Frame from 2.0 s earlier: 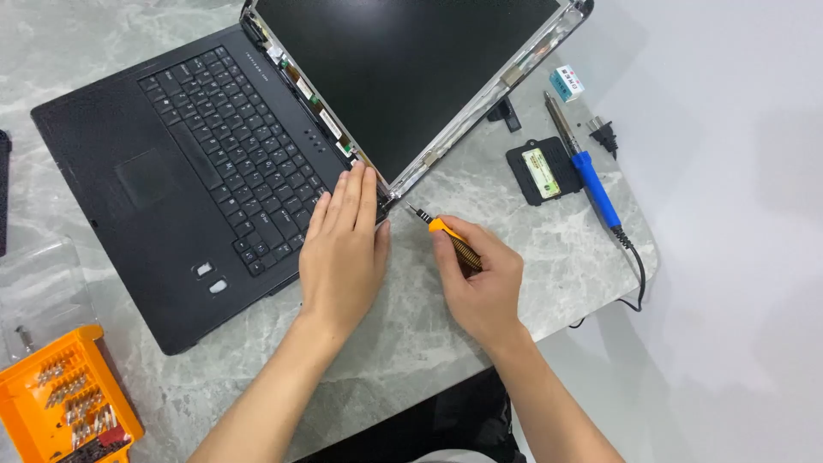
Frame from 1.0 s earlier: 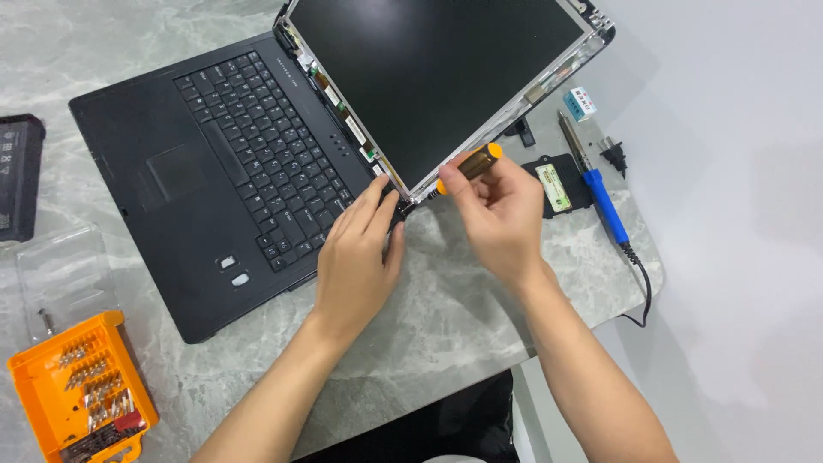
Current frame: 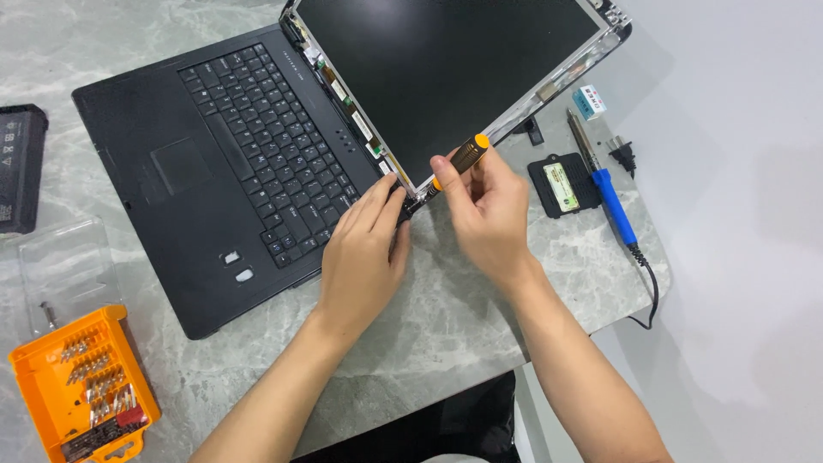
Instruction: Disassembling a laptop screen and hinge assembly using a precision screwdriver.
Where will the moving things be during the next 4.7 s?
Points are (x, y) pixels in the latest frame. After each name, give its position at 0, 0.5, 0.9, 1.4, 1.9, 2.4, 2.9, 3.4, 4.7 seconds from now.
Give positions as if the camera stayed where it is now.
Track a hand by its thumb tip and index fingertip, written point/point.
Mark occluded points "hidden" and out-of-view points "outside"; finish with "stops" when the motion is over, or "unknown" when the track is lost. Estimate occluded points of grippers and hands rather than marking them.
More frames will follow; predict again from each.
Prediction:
black laptop with exposed screen: (324, 134) (324, 134) (324, 134) (324, 134) (324, 134) (324, 134) (324, 134) (333, 115) (337, 118)
orange and black precision screwdriver: (454, 166) (472, 160) (462, 183) (450, 268) (449, 277) (447, 276) (439, 272) (460, 269) (513, 202)
left hand: (404, 226)/(405, 193) (405, 223)/(404, 192) (421, 229)/(422, 209) (84, 416)/(94, 399) (73, 445)/(57, 412) (50, 438)/(48, 415) (350, 257)/(333, 182) (370, 248)/(357, 172) (360, 282)/(361, 200)
right hand: (438, 160)/(441, 170) (455, 148)/(452, 160) (446, 169)/(445, 194) (443, 258)/(434, 267) (443, 265)/(439, 276) (439, 266)/(432, 273) (428, 261)/(424, 276) (455, 262)/(446, 258) (485, 179)/(477, 199)

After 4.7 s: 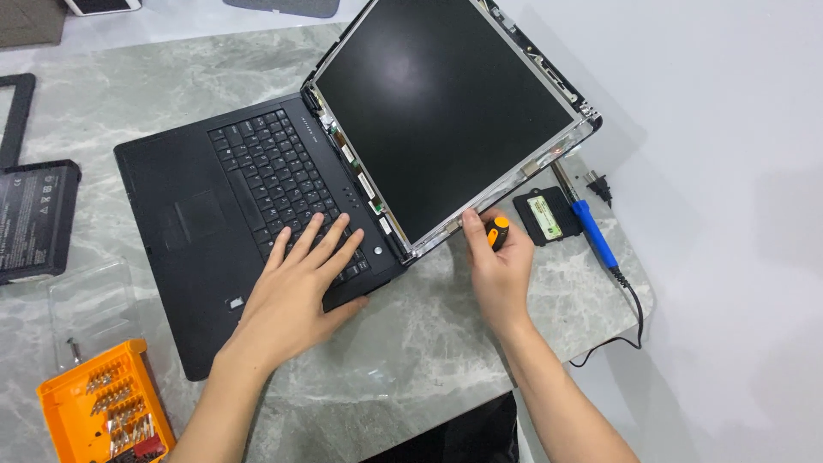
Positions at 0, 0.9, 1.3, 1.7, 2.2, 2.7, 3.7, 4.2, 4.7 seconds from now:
black laptop with exposed screen: (341, 167) (340, 171) (342, 170) (342, 170) (343, 173) (349, 171) (292, 231) (269, 241) (252, 188)
orange and black precision screwdriver: (495, 233) (487, 227) (483, 229) (481, 229) (443, 267) (438, 258) (412, 132) (314, 114) (365, 97)
left hand: (362, 309)/(363, 236) (365, 310)/(361, 238) (365, 309)/(362, 238) (367, 309)/(362, 237) (271, 178)/(247, 137) (228, 141)/(196, 124) (262, 375)/(238, 392) (389, 385)/(370, 385) (439, 285)/(413, 277)
right hand: (470, 214)/(464, 232) (459, 211)/(466, 238) (449, 210)/(460, 240) (452, 210)/(458, 238) (405, 271)/(426, 284) (410, 267)/(428, 279) (400, 146)/(414, 153) (310, 124)/(324, 131) (329, 101)/(319, 92)

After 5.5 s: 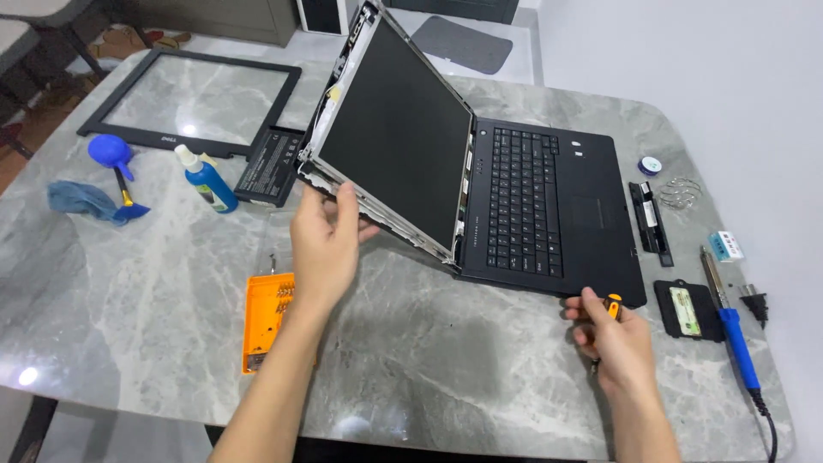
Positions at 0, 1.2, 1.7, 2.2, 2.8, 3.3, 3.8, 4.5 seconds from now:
black laptop with exposed screen: (463, 180) (454, 199) stops
orange and black precision screwdriver: (611, 315) (644, 350) (462, 318) (447, 318) (446, 318) (446, 320) (443, 321) (426, 332)
left hand: (348, 188)/(352, 175) (372, 280)/(336, 206) (383, 270)/(359, 238) (376, 256)/(356, 217) (377, 260)/(344, 198) stops
right hand: (583, 289)/(567, 304) (688, 324)/(624, 331) (451, 315)/(455, 298) (437, 314)/(441, 299) (436, 317)/(440, 300) (437, 318)/(441, 301) (435, 320)/(439, 302) (417, 331)/(434, 309)

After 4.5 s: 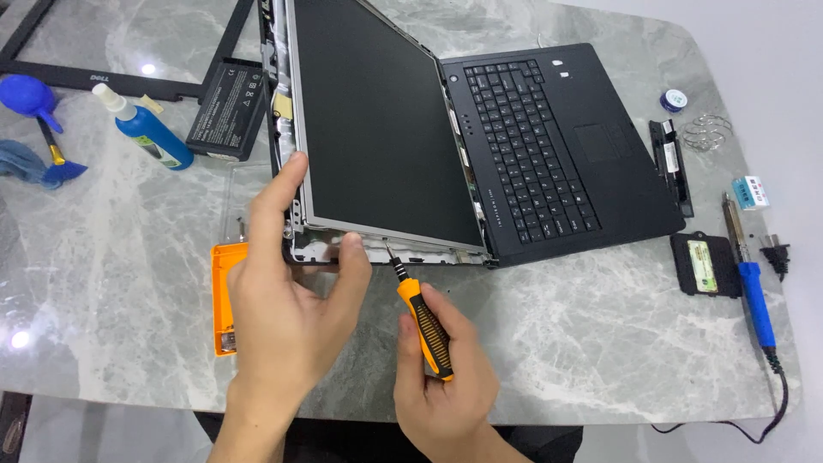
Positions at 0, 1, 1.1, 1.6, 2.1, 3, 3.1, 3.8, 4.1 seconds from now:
orange and black precision screwdriver: (422, 322) (416, 325) (419, 324) (422, 318) (424, 319) (445, 311) (445, 313) (455, 332) (465, 327)
left hand: (352, 237)/(304, 161) (353, 237)/(307, 165) (354, 236)/(307, 163) (354, 238)/(310, 165) (357, 239)/(311, 166) (362, 240)/(314, 166) (364, 240)/(316, 168) stops
right hand: (410, 321)/(430, 293) (402, 324)/(412, 313) (406, 319)/(410, 310) (413, 313)/(418, 293) (411, 305)/(416, 293) (447, 304)/(441, 282) (440, 306)/(440, 286) (432, 318)/(444, 298) (459, 314)/(457, 289)

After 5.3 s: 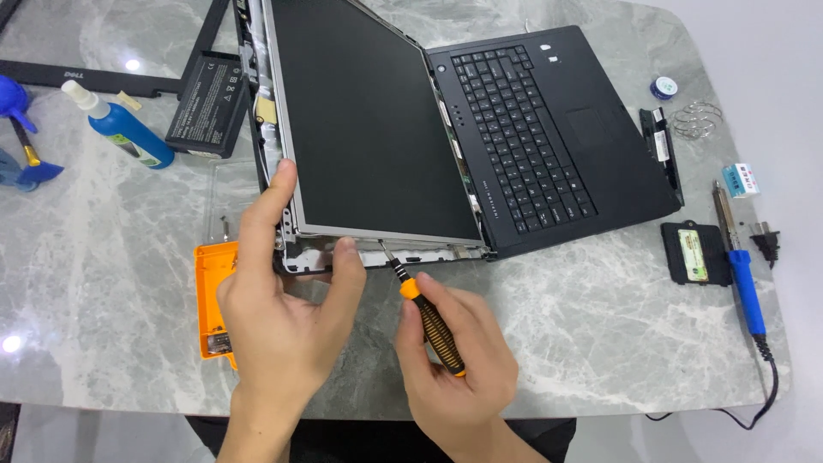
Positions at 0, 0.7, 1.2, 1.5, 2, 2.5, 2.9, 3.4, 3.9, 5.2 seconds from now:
right hand: (411, 301)/(422, 279) (398, 312)/(402, 308) (392, 305)/(417, 284) (408, 301)/(415, 283) (419, 302)/(420, 278) (409, 304)/(418, 287) (420, 303)/(428, 281) (402, 304)/(413, 294) (416, 302)/(396, 299) (412, 311)/(402, 293)

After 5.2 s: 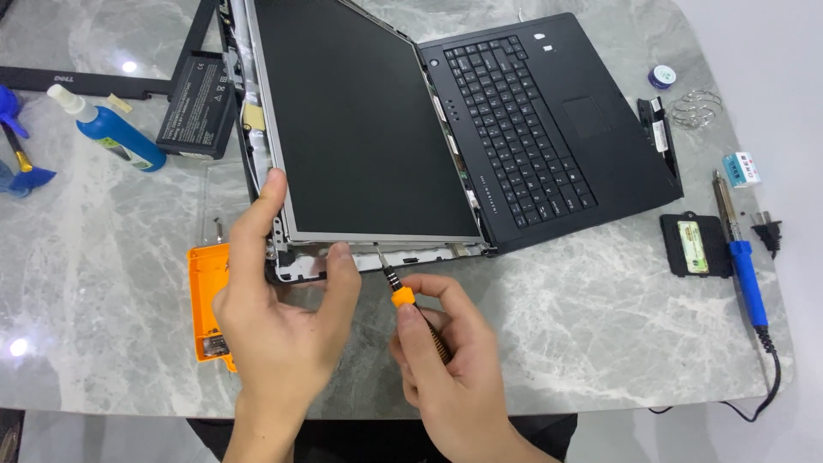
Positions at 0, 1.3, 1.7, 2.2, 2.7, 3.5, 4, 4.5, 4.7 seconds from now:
black laptop with exposed screen: (445, 134) (444, 135) (424, 147) stops
orange and black precision screwdriver: (418, 322) (425, 319) (405, 376) (390, 382) (382, 382) stops
left hand: (341, 248)/(282, 181) (337, 249)/(275, 183) (349, 348)/(359, 338) (235, 336)/(248, 340) (191, 246)/(201, 235) (224, 356)/(221, 336) (229, 343)/(236, 333) (243, 335)/(247, 324) (241, 333)/(245, 322)
right hand: (403, 311)/(393, 293) (404, 317)/(411, 283) (395, 371)/(387, 355) (369, 384)/(361, 371) (362, 385)/(351, 367) stops

